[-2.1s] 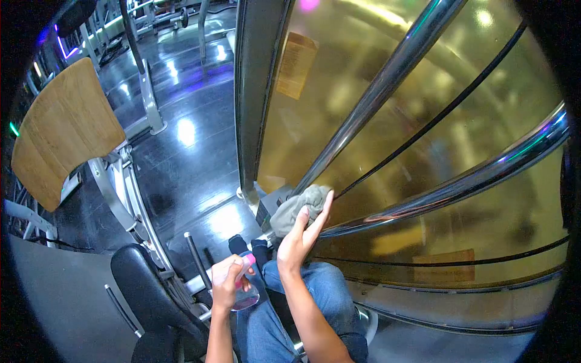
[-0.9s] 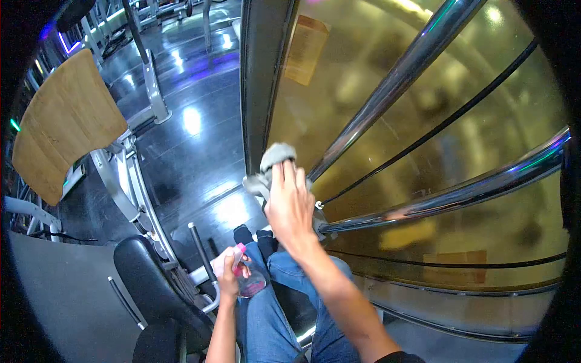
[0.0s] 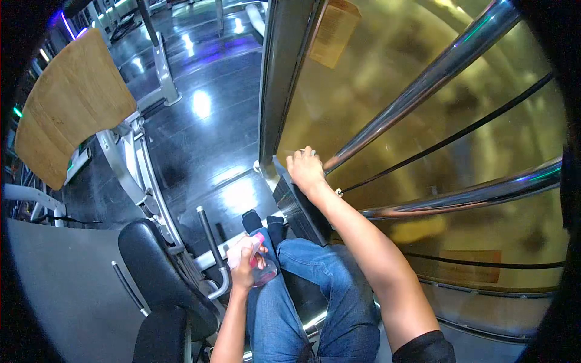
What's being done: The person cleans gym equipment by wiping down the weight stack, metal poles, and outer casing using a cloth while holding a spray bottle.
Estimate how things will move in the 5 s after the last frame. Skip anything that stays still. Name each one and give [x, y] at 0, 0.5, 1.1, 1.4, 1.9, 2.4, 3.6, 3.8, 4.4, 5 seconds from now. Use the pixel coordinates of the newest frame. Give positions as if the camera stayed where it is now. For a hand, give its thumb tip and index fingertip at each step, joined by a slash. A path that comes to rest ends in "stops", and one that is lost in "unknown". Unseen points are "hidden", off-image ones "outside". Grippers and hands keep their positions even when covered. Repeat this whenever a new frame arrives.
gray cleaning cloth: [308, 152] [310, 189] [324, 231] [327, 241] [329, 235] [342, 225] [337, 188] [320, 155] [314, 161] [360, 214]
clear spray bottle with pink nozzle: [257, 261] [257, 266] [260, 271] [263, 270] [255, 270] [257, 258] [277, 230] [274, 231] [272, 230] [270, 241]
left hand: [245, 240]/[259, 243] [249, 245]/[261, 249] [255, 249]/[264, 254] [261, 246]/[269, 254] [253, 246]/[260, 255] [260, 236]/[265, 249] [277, 218]/[285, 225] [273, 219]/[281, 225] [273, 218]/[281, 224] [280, 231]/[279, 232]
right hand: [293, 163]/[296, 159] [295, 200]/[294, 189] [321, 235]/[319, 233] [329, 246]/[327, 235] [343, 223]/[342, 218] [348, 206]/[348, 201] [331, 178]/[327, 177] [319, 142]/[314, 140] [311, 161]/[308, 164] [368, 208]/[368, 204]

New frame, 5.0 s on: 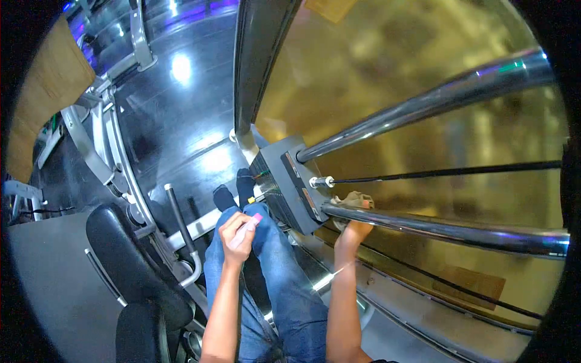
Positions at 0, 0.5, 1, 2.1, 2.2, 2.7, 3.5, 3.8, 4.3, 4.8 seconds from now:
gray cleaning cloth: [350, 203] [321, 226] [304, 236] [256, 150] [256, 161] [267, 191] [272, 139] [265, 136] [261, 200] [332, 233]
clear spray bottle with pink nozzle: [242, 233] [246, 269] [241, 274] [237, 257] [237, 257] [237, 256] [240, 254] [242, 253] [238, 251] [246, 249]
left hand: [255, 222]/[253, 222] [265, 265]/[256, 255] [254, 269]/[248, 253] [251, 254]/[243, 240] [251, 253]/[243, 239] [250, 252]/[243, 238] [253, 251]/[245, 238] [255, 249]/[247, 236] [251, 247]/[244, 235] [259, 244]/[253, 235]
right hand: [361, 198]/[359, 192] [320, 226]/[337, 210] [304, 238]/[315, 224] [262, 159]/[260, 141] [267, 168]/[266, 151] [280, 198]/[277, 179] [282, 131]/[289, 123] [273, 135]/[277, 131] [263, 199]/[266, 183] [339, 222]/[345, 217]

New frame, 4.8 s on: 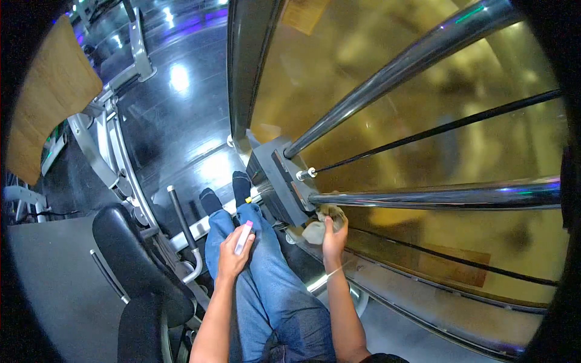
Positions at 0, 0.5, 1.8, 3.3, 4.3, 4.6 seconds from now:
gray cleaning cloth: [322, 225] [321, 189] [313, 163] [303, 251] [300, 231] [289, 232]
clear spray bottle with pink nozzle: [241, 240] [241, 238] [244, 224] [265, 243] [248, 247] [247, 243]
left hand: [253, 234]/[248, 226] [252, 232]/[248, 224] [254, 218]/[251, 211] [297, 243]/[287, 233] [265, 252]/[263, 240] [265, 244]/[261, 235]
right hand: [327, 214]/[334, 210] [318, 192]/[322, 179] [303, 163]/[307, 154] [309, 245]/[305, 241] [313, 215]/[306, 210] [298, 216]/[297, 213]

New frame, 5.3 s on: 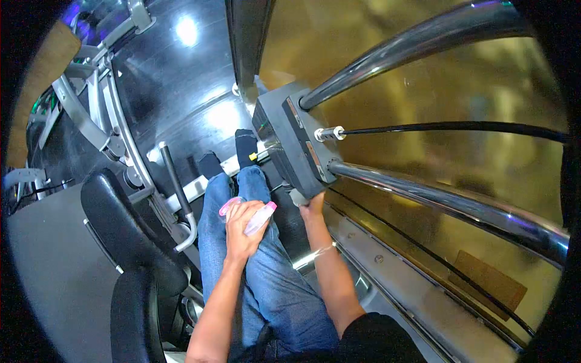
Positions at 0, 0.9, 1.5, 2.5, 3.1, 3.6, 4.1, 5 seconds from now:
gray cleaning cloth: [300, 197] [299, 200] [293, 207] [303, 185] [297, 182] [247, 134] [266, 152] [243, 117]
clear spray bottle with pink nozzle: [247, 215] [247, 214] [244, 214] [232, 213] [229, 212] [218, 191] [211, 158] [205, 154]
left hand: [268, 217]/[264, 205] [266, 214]/[262, 202] [262, 211]/[258, 201] [246, 204]/[238, 196] [243, 202]/[236, 195] [223, 178]/[220, 175] [216, 152]/[215, 152] [213, 143]/[211, 142]
right hand: [315, 176]/[310, 169] [305, 179]/[303, 175] [301, 207]/[308, 196] [282, 189]/[287, 185] [285, 187]/[288, 183] [259, 129]/[261, 126] [274, 158]/[275, 155] [252, 120]/[252, 115]

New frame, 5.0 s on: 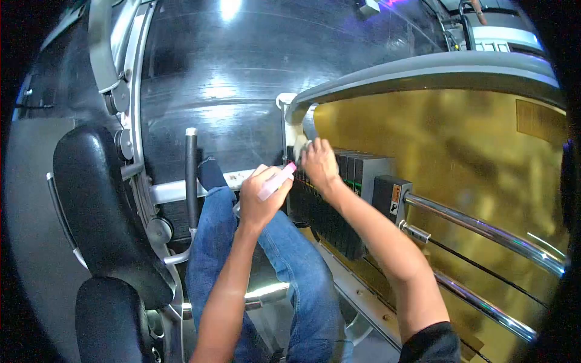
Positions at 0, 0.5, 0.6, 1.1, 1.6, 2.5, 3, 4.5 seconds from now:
gray cleaning cloth: [302, 148] [308, 216] [301, 215] [303, 200] [315, 237] [307, 211] [288, 153] [299, 174]
clear spray bottle with pink nozzle: [271, 185] [273, 202] [270, 200] [268, 198] [270, 197] [271, 194] [272, 192] [264, 181]
left hand: [289, 178]/[285, 175] [291, 199]/[288, 195] [286, 195]/[282, 191] [285, 194]/[280, 190] [287, 192]/[281, 192] [287, 189]/[282, 187] [290, 187]/[284, 185] [285, 171]/[277, 173]
right hand: [312, 158]/[312, 151] [304, 221]/[306, 218] [302, 206]/[303, 202] [302, 217]/[305, 208] [293, 239]/[293, 237] [291, 207]/[295, 203] [287, 160]/[290, 155] [282, 169]/[283, 169]

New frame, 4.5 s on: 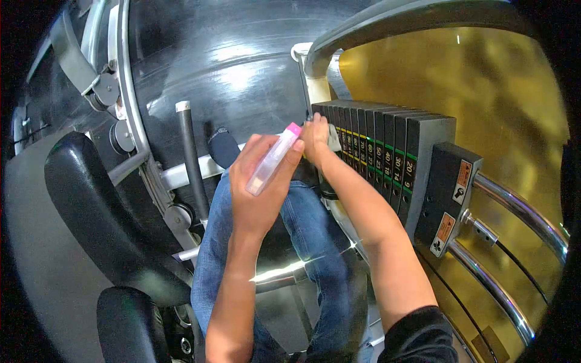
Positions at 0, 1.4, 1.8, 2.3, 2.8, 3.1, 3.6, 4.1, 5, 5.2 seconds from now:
gray cleaning cloth: [329, 137] [330, 192] [313, 166] [329, 187] [338, 121] [403, 89] [391, 93] [404, 99] [379, 94] [326, 102]
clear spray bottle with pink nozzle: [271, 162] [272, 163] [269, 163] [272, 164] [267, 161] [274, 153] [288, 143] [292, 142] [300, 112] [297, 101]
left hand: [301, 144]/[289, 147] [300, 147]/[289, 149] [298, 145]/[289, 146] [299, 148]/[290, 147] [296, 144]/[287, 148] [306, 138]/[295, 140] [320, 127]/[312, 128] [321, 126]/[314, 127] [324, 102]/[316, 102] [320, 90]/[313, 92]
right hand: [306, 133]/[309, 132] [313, 196]/[314, 192] [314, 166]/[313, 153] [312, 191]/[312, 191] [391, 130]/[379, 116] [414, 101]/[414, 95] [417, 97]/[418, 94] [414, 95]/[414, 95] [384, 96]/[388, 94] [351, 105]/[351, 101]

